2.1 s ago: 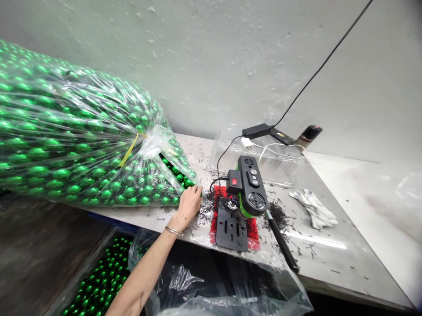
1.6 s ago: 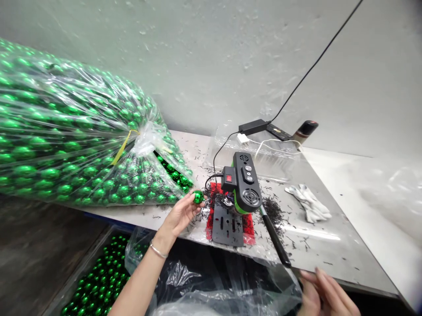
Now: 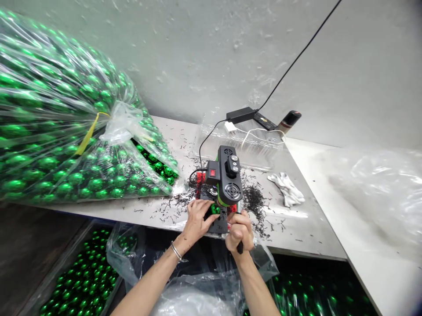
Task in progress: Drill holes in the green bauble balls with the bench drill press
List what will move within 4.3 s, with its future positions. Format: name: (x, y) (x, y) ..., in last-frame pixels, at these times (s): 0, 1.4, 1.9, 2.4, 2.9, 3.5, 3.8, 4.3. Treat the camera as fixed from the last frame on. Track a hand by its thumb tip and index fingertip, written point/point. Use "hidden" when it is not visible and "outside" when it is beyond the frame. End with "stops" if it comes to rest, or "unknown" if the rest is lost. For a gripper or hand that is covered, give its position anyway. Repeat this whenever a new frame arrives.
drill press lever handle: (239, 241) (253, 239) (253, 238) (250, 241) (238, 240) (257, 237) (254, 238) (252, 238)
green bauble ball: hidden (168, 176) (209, 213) (217, 212) (217, 210) (208, 246) (190, 257) hidden
left hand: (216, 213)/(215, 203) (175, 177)/(175, 168) (211, 214)/(209, 202) (218, 214)/(216, 202) (218, 215)/(216, 203) (215, 246)/(210, 215) (178, 180)/(178, 180) (191, 191)/(187, 180)
right hand: (238, 231)/(229, 232) (245, 218)/(239, 232) (246, 219)/(239, 233) (244, 221)/(237, 233) (236, 230)/(227, 231) (249, 215)/(242, 231) (245, 217)/(239, 231) (246, 218)/(238, 233)

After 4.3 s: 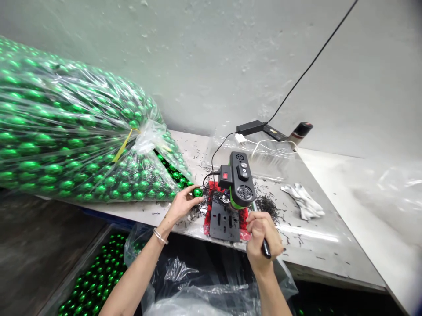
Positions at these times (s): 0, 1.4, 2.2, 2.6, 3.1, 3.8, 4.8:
drill press lever handle: (264, 244) (268, 244) (252, 247) (251, 247) (261, 246) (262, 245) (273, 239)
green bauble ball: (197, 192) (226, 219) (227, 218) (226, 218) (226, 216) hidden hidden
green bauble ball: hidden (193, 190) (193, 190) (193, 190) (193, 190) (195, 191) (223, 214)
left hand: (204, 197)/(200, 187) (227, 222)/(227, 211) (229, 222)/(227, 211) (228, 222)/(227, 211) (229, 221)/(228, 210) (196, 194)/(196, 192) (225, 218)/(222, 210)
right hand: (257, 222)/(249, 235) (257, 220)/(251, 233) (250, 234)/(241, 237) (248, 236)/(240, 238) (256, 226)/(247, 236) (255, 222)/(247, 235) (262, 212)/(254, 227)

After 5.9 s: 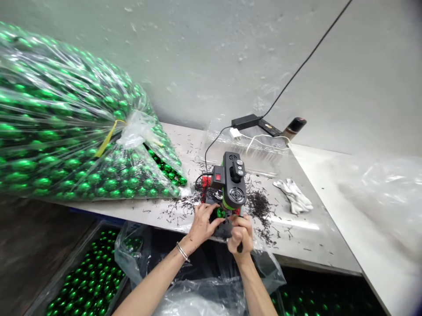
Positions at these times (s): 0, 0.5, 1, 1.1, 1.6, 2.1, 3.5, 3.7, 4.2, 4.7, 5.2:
drill press lever handle: (239, 242) (264, 239) (260, 240) (259, 241) (266, 238) (262, 242) (265, 242) (259, 242) (258, 243) (265, 239) (257, 245)
green bauble ball: (220, 212) (218, 244) hidden hidden hidden hidden hidden hidden hidden hidden hidden
green bauble ball: hidden hidden (184, 180) (184, 179) (216, 209) (221, 212) (220, 241) (204, 269) hidden hidden hidden
green bauble ball: hidden hidden hidden hidden hidden hidden hidden hidden (184, 179) (217, 209) (222, 211)
left hand: (222, 216)/(219, 205) (226, 254)/(217, 220) (189, 181)/(187, 182) (190, 182)/(188, 177) (216, 209)/(213, 201) (222, 215)/(219, 205) (226, 251)/(221, 225) (192, 198)/(195, 190) (190, 181)/(188, 174) (218, 210)/(216, 202) (222, 215)/(220, 206)
right hand: (238, 231)/(231, 234) (255, 213)/(248, 229) (251, 218)/(244, 232) (251, 218)/(244, 233) (255, 213)/(247, 227) (253, 218)/(245, 231) (255, 215)/(248, 231) (250, 219)/(245, 234) (250, 219)/(244, 233) (256, 214)/(247, 229) (250, 222)/(241, 233)

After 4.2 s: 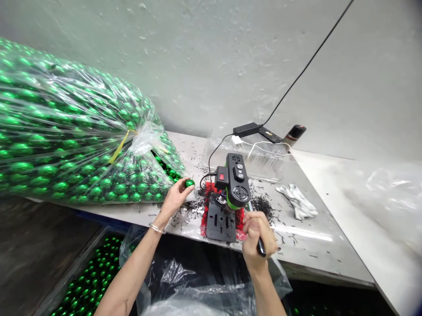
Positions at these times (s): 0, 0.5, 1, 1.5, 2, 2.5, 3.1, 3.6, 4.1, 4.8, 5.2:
drill press lever handle: (260, 244) (266, 239) (259, 247) (247, 248) (259, 245) (260, 243) (259, 244) (264, 240) (262, 242) (256, 247) (247, 248)
green bauble ball: (189, 183) (220, 213) (225, 215) (224, 213) (224, 215) (204, 277) hidden hidden hidden hidden hidden
green bauble ball: hidden hidden hidden hidden hidden hidden (187, 186) (217, 214) (224, 215) stops
left hand: (194, 186)/(192, 179) (221, 215)/(219, 208) (225, 221)/(223, 211) (225, 221)/(223, 211) (225, 221)/(224, 212) (184, 192)/(189, 188) (190, 186)/(191, 184) (220, 219)/(218, 210) (225, 219)/(225, 210) stops
right hand: (252, 221)/(246, 235) (257, 216)/(249, 230) (252, 224)/(243, 235) (245, 236)/(236, 238) (253, 224)/(245, 236) (251, 222)/(247, 237) (252, 222)/(246, 237) (255, 217)/(248, 232) (254, 219)/(247, 233) (249, 227)/(242, 236) (245, 235)/(236, 238)

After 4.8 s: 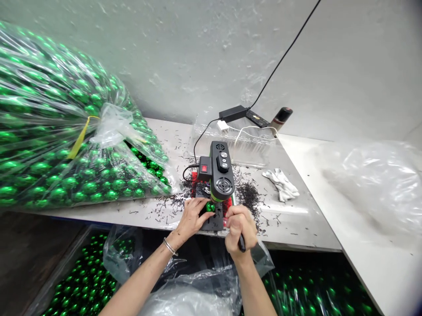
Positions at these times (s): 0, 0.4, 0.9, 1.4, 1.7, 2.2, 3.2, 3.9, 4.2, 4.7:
drill press lever handle: (241, 239) (232, 238) (233, 238) (245, 235) (244, 235) (243, 234) (249, 232) (236, 239) (233, 238) (249, 237)
green bauble ball: (210, 207) (210, 206) (209, 208) (200, 253) (200, 253) hidden hidden hidden hidden hidden
green bauble ball: hidden hidden hidden hidden hidden hidden (201, 201) (210, 207) stops
left hand: (212, 211)/(211, 202) (213, 211)/(211, 203) (213, 211)/(211, 201) (190, 211)/(192, 194) (169, 180)/(169, 181) (169, 183)/(170, 182) (204, 203)/(203, 195) (214, 213)/(211, 202) stops
right hand: (234, 219)/(227, 228) (230, 225)/(222, 229) (231, 223)/(223, 230) (236, 213)/(232, 229) (235, 213)/(231, 229) (236, 214)/(230, 229) (239, 208)/(233, 223) (232, 222)/(224, 229) (231, 226)/(223, 229) (237, 215)/(230, 228)

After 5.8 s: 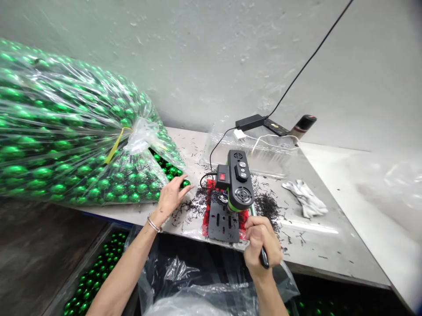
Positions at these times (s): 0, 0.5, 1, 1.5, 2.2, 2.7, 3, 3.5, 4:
drill press lever handle: (262, 253) (262, 252) (262, 253) (252, 253) (268, 250) (265, 248) (264, 250) stops
green bauble ball: (186, 183) (210, 206) (226, 215) (226, 216) (225, 219) (196, 270) hidden hidden hidden
green bauble ball: hidden hidden hidden hidden hidden hidden hidden (191, 191) (207, 208)
left hand: (192, 186)/(189, 179) (212, 207)/(211, 198) (227, 221)/(225, 210) (228, 222)/(225, 211) (228, 222)/(226, 211) (186, 189)/(191, 184) (183, 191)/(186, 188) (193, 188)/(195, 186) (207, 204)/(208, 196)
right hand: (253, 229)/(248, 243) (254, 228)/(247, 242) (254, 229)/(246, 242) (250, 239)/(239, 240) (259, 226)/(249, 239) (256, 224)/(248, 239) (256, 226)/(248, 241) stops

